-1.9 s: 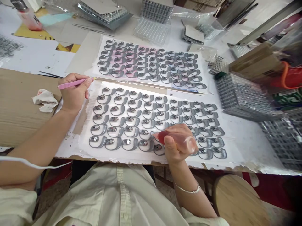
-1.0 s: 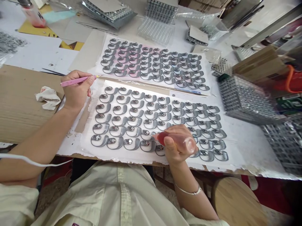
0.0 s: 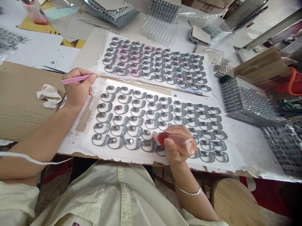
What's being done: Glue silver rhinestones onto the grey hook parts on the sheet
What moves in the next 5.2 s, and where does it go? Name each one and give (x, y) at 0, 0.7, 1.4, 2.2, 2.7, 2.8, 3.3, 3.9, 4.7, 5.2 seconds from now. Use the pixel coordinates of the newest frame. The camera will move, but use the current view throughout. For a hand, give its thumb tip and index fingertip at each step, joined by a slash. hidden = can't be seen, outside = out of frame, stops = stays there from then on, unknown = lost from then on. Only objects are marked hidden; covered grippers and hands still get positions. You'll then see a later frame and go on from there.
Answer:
red glue squeeze bottle: (176, 142) (173, 140) (233, 94) (175, 110) (172, 109) (172, 110) (173, 110) (173, 111) (174, 113) (178, 112)
pink rhinestone picker pen: (79, 79) (80, 79) (139, 127) (141, 140) stops
left hand: (97, 74)/(95, 77) (101, 73)/(95, 77) (148, 122)/(152, 121) (147, 132)/(147, 132) stops
right hand: (163, 137)/(167, 134) (161, 136)/(164, 132) (236, 84)/(220, 88) (167, 105)/(166, 112) (164, 104)/(164, 113) (164, 104)/(164, 112) (165, 104)/(165, 111) (164, 106)/(165, 112) (164, 108)/(167, 113) (168, 107)/(169, 113)

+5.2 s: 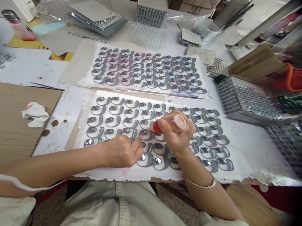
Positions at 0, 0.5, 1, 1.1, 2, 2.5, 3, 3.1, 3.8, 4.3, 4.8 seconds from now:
red glue squeeze bottle: (169, 124) (166, 124) (166, 124) (166, 125) (166, 130) (166, 131) (165, 131) (165, 131) (164, 131) (170, 128) (221, 112)
pink rhinestone picker pen: (132, 156) (132, 156) (132, 156) (132, 157) (132, 156) (129, 152) (128, 147) (128, 147) (128, 146) (128, 147) (137, 106)
left hand: (139, 147)/(139, 145) (139, 148)/(140, 145) (139, 147)/(139, 145) (139, 147)/(139, 145) (138, 147)/(138, 145) (134, 142)/(136, 142) (134, 141)/(137, 142) (133, 140)/(137, 141) (135, 140)/(137, 141) (137, 141)/(138, 141) (142, 109)/(144, 116)
right hand: (158, 118)/(160, 126) (156, 119)/(159, 126) (155, 120)/(158, 125) (155, 120)/(158, 125) (153, 125)/(158, 129) (153, 127)/(158, 129) (152, 127)/(157, 130) (152, 127)/(157, 130) (152, 127)/(156, 129) (159, 124)/(162, 128) (250, 101)/(212, 112)

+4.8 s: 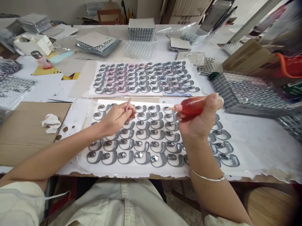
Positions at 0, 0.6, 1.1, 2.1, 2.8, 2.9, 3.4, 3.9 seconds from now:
red glue squeeze bottle: (197, 105) (207, 105) (215, 101) (159, 108) (196, 102) (203, 102) (207, 102) (210, 102)
pink rhinestone picker pen: (128, 108) (144, 121) (144, 123) (136, 108) (137, 117) (144, 119) (144, 125) (144, 133)
left hand: (132, 110)/(136, 116) (142, 122)/(141, 126) (140, 123)/(142, 125) (143, 119)/(140, 121) (141, 120)/(139, 121) (140, 124)/(140, 125) (139, 124)/(140, 124) (140, 135)/(137, 137)
right hand: (213, 93)/(192, 107) (229, 91)/(204, 108) (245, 87)/(206, 103) (143, 119)/(159, 96) (177, 100)/(201, 91) (186, 98)/(208, 91) (191, 98)/(214, 91) (196, 96)/(215, 89)

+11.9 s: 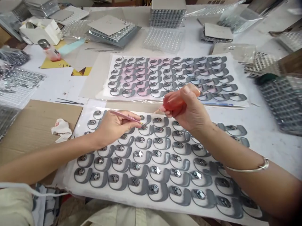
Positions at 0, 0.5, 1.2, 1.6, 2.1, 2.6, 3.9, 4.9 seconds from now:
red glue squeeze bottle: (179, 99) (178, 105) (158, 123) (153, 126) (152, 127) (152, 127) (157, 127) (165, 134)
pink rhinestone picker pen: (126, 117) (122, 146) (123, 163) (123, 168) stops
left hand: (142, 123)/(141, 120) (133, 143)/(137, 143) (129, 154)/(136, 153) (131, 156)/(132, 155) stops
right hand: (184, 87)/(173, 98) (175, 93)/(176, 103) (147, 120)/(150, 124) (142, 125)/(147, 131) (141, 124)/(146, 130) (141, 125)/(145, 128) (148, 122)/(150, 126) (160, 131)/(161, 129)

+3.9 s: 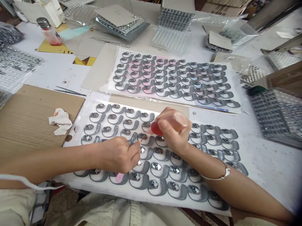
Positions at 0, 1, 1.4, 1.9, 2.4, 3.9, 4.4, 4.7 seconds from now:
red glue squeeze bottle: (168, 124) (172, 132) (171, 133) (170, 136) (173, 140) (163, 162) (170, 149) (171, 147)
pink rhinestone picker pen: (126, 164) (126, 164) (126, 164) (126, 164) (126, 163) (126, 163) (124, 158) (125, 153)
left hand: (136, 153)/(137, 150) (136, 153)/(136, 150) (136, 153)/(136, 150) (136, 153)/(137, 150) (135, 151)/(138, 149) (135, 151)/(133, 151) (133, 146)/(131, 149) (131, 145)/(132, 147)
right hand: (160, 118)/(160, 123) (168, 128)/(168, 127) (164, 130)/(166, 127) (162, 133)/(166, 129) (162, 137)/(166, 132) (151, 160)/(154, 150) (159, 147)/(163, 141) (162, 145)/(167, 141)

